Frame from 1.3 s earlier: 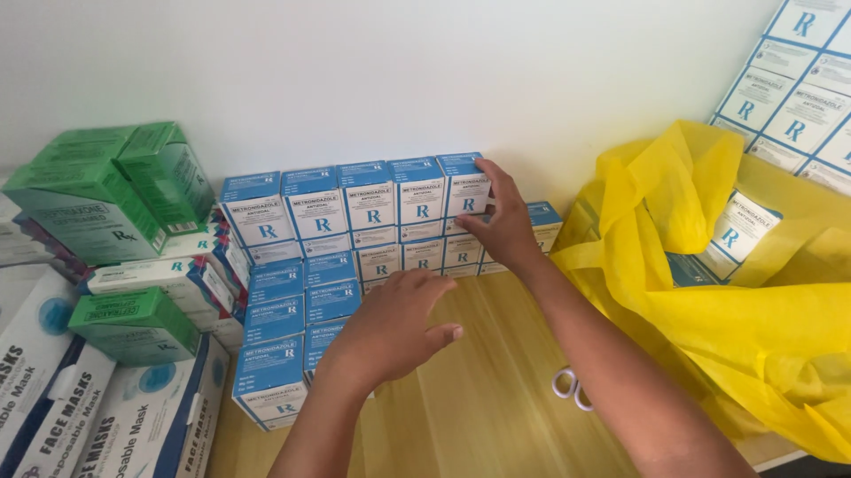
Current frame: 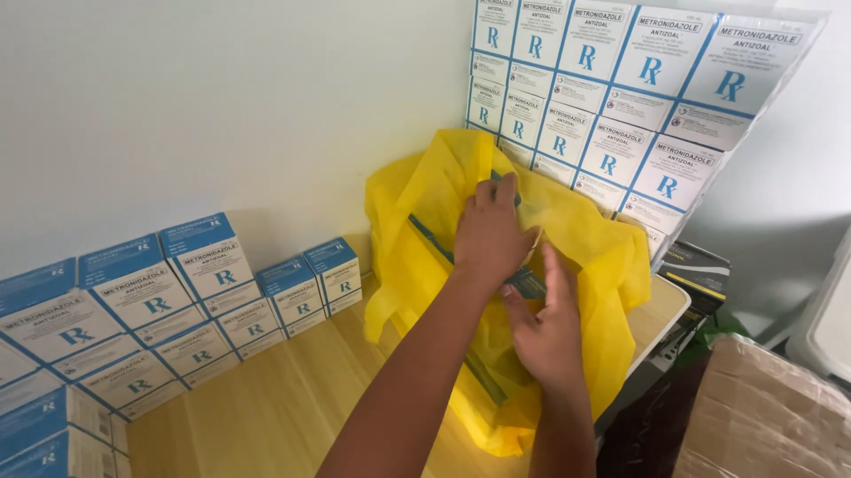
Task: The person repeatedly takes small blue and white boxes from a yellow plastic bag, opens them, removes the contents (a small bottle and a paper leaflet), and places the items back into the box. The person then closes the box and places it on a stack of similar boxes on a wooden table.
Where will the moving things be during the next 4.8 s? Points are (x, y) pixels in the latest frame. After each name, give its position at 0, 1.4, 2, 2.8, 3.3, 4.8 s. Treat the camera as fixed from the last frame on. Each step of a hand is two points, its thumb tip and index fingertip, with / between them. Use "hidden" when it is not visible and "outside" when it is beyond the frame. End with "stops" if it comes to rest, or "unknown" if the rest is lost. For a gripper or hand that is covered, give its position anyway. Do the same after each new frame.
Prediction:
blue and white medicine box: (507, 193) (255, 425) (254, 420) (265, 427) (260, 416) (260, 431)
yellow plastic bag: (505, 285) (390, 365) stops
left hand: (539, 236)/(507, 174) (243, 442)/(241, 392) (200, 404)/(233, 356) (247, 447)/(242, 400) (228, 441)/(216, 411) (280, 451)/(219, 397)
right hand: (509, 288)/(545, 243) (295, 432)/(245, 368) (299, 425)/(256, 351) (297, 347)/(292, 350) (286, 365)/(280, 356) (266, 418)/(267, 395)

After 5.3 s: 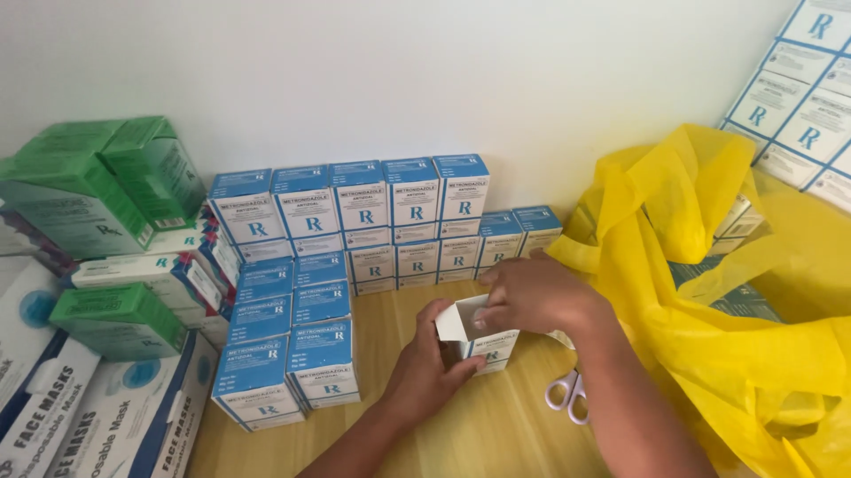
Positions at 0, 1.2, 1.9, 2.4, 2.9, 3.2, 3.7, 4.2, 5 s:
blue and white medicine box: (481, 336) (483, 360) (483, 360) (483, 360) (483, 360) (477, 363) (473, 350) (474, 346) (476, 354)
small clear bottle: hidden (522, 277) (531, 269) (517, 258) (498, 292) (485, 312) (475, 333) stops
folded paper leaflet: (558, 333) (580, 332) (580, 332) (580, 332) (580, 332) (580, 332) (580, 332) (520, 298) (518, 309)
left hand: (480, 362)/(442, 299) (524, 336)/(518, 232) (539, 323)/(510, 250) (476, 265)/(522, 277) (495, 347)/(473, 239) (462, 368)/(452, 288) (461, 365)/(448, 312) (469, 323)/(463, 273) (460, 295)/(464, 289)
right hand: (485, 328)/(491, 320) (545, 208)/(539, 232) (554, 208)/(519, 218) (567, 205)/(541, 218) (527, 260)/(513, 240) (507, 299)/(484, 277) (486, 314)/(477, 300) (531, 293)/(517, 282) (521, 305)/(509, 280)

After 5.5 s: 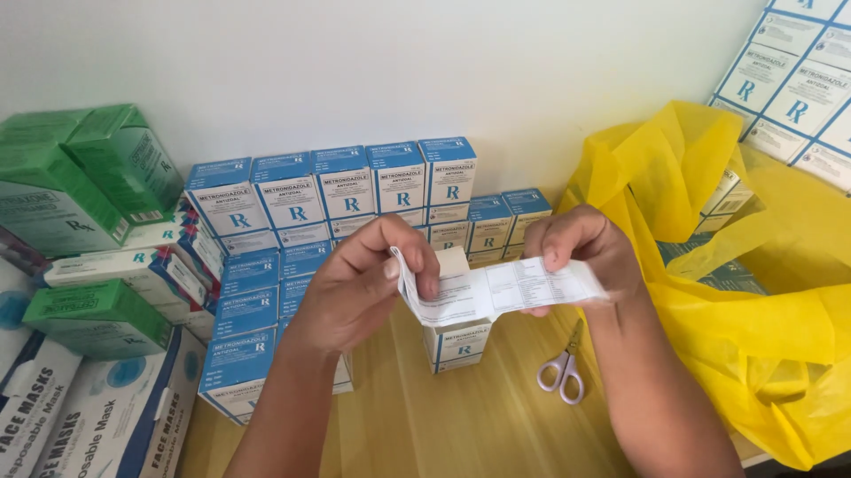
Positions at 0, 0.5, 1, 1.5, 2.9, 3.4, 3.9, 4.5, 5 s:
blue and white medicine box: (457, 337) (457, 337) (457, 337) (457, 337) (460, 330) (460, 329) (460, 330) (458, 332) (496, 217)
folded paper leaflet: (495, 288) (462, 296) (461, 307) (464, 308) (471, 306) hidden hidden hidden hidden
left hand: (398, 263)/(410, 267) (449, 296)/(450, 295) (448, 306)/(448, 311) (447, 299)/(456, 303) (419, 294)/(434, 277) (442, 315)/(438, 260) (444, 311)/(445, 274) (444, 327)/(440, 319) (440, 310)/(433, 275)
right hand: (567, 274)/(553, 265) (483, 299)/(486, 290) (480, 317)/(478, 307) (488, 296)/(478, 299) (487, 281)/(467, 264) (473, 309)/(444, 259) (479, 316)/(461, 271) (473, 334)/(472, 319) (513, 248)/(517, 220)

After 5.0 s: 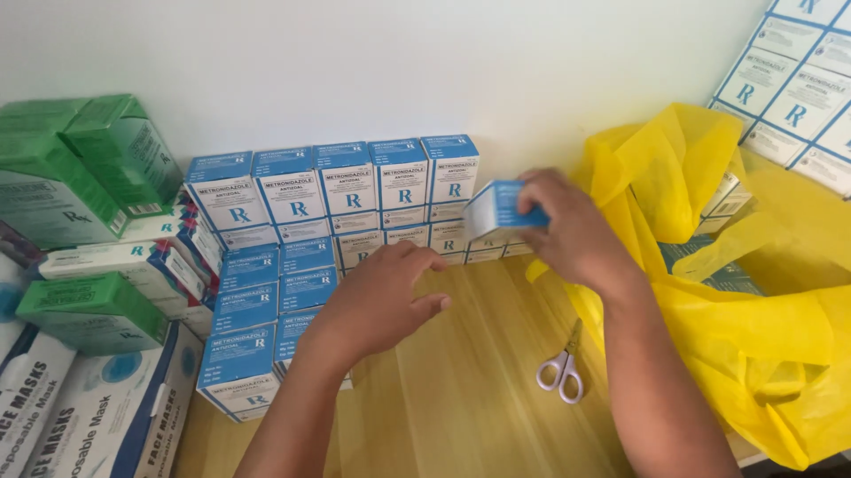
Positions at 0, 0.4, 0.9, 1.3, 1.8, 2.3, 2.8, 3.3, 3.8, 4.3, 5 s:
blue and white medicine box: (503, 212) (524, 199) (512, 173) (508, 167) stops
blue and white medicine box: hidden hidden hidden hidden hidden (743, 184) (743, 184) (736, 164) (705, 204) (476, 269) (447, 297)
yellow plastic bag: (714, 279) (714, 279) (714, 279) (714, 279) (714, 279) (714, 279) (703, 292) (698, 272) (709, 287) stops
left hand: (444, 304)/(438, 269) (463, 288)/(459, 240) (480, 280)/(461, 213) (469, 273)/(459, 216) (466, 270)/(463, 217) (496, 272)/(490, 219) (728, 271)/(725, 267) (707, 173)/(728, 124) (681, 244)/(719, 158) (469, 282)/(464, 219) (442, 320)/(426, 272)
right hand: (519, 243)/(523, 216) (542, 222)/(548, 194) (519, 195)/(526, 170) (490, 223)/(509, 190) (487, 228)/(505, 190) (560, 219)/(573, 167) (737, 270)/(725, 250) (699, 185)/(744, 150) (671, 244)/(694, 184) (483, 288)/(483, 216) (450, 324)/(450, 267)

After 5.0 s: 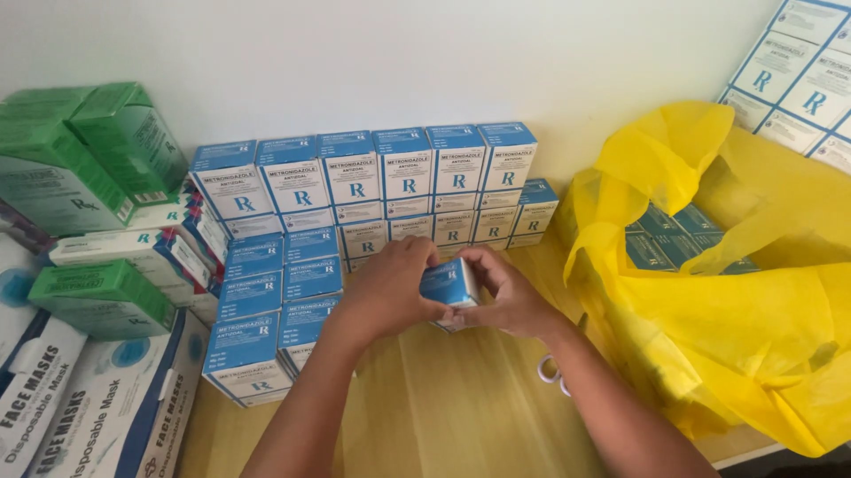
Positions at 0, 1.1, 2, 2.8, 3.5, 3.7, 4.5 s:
blue and white medicine box: (451, 291) (459, 309) (444, 314) (449, 311) (437, 322) (434, 331) (449, 326)
folded paper leaflet: hidden hidden hidden hidden (436, 291) (441, 293) (529, 275)
left hand: (446, 314)/(430, 266) (438, 258)/(436, 265) (444, 264)/(422, 272) (437, 276)/(431, 262) (429, 317)/(408, 311) (441, 332)/(433, 270) (455, 356)/(452, 275)
right hand: (454, 318)/(454, 260) (466, 313)/(461, 261) (456, 326)/(450, 267) (486, 269)/(480, 259) (458, 289)/(455, 274) (443, 307)/(452, 280) (490, 272)/(489, 261)

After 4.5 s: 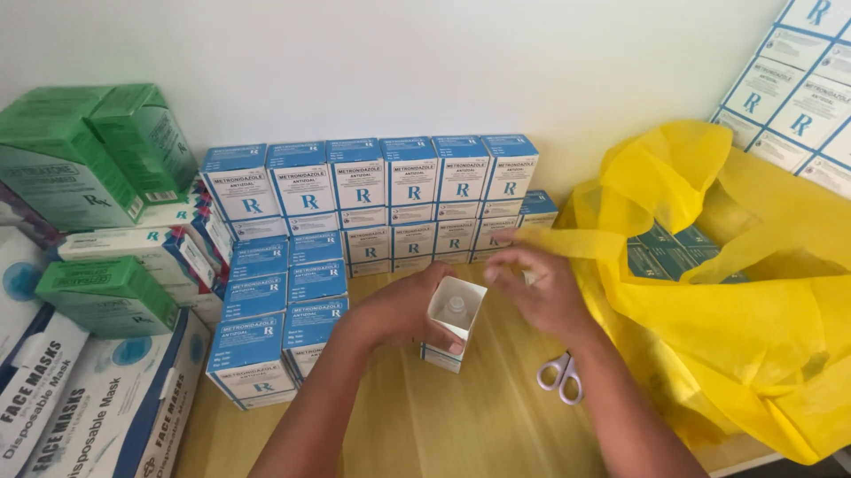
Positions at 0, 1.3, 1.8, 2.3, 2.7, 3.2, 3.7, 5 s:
blue and white medicine box: (451, 325) (477, 336) (477, 336) (477, 336) (477, 336) (477, 336) (465, 319) (450, 328)
small clear bottle: (455, 308) (502, 261) (496, 268) (490, 273) (494, 255) (484, 293) (456, 301) (456, 301)
folded paper leaflet: (529, 278) hidden hidden hidden hidden hidden (555, 324) (510, 288)
left hand: (456, 356)/(454, 278) (493, 309)/(491, 224) (486, 317)/(479, 234) (475, 257)/(464, 279) (504, 304)/(471, 218) (476, 334)/(458, 232) (463, 328)/(454, 236) (451, 262)/(451, 267)
right hand: (491, 275)/(490, 264) (565, 231)/(533, 240) (560, 242)/(537, 239) (557, 249)/(533, 251) (549, 240)/(547, 228) (492, 287)/(495, 261) (525, 273)/(544, 248) (572, 280)/(541, 265)

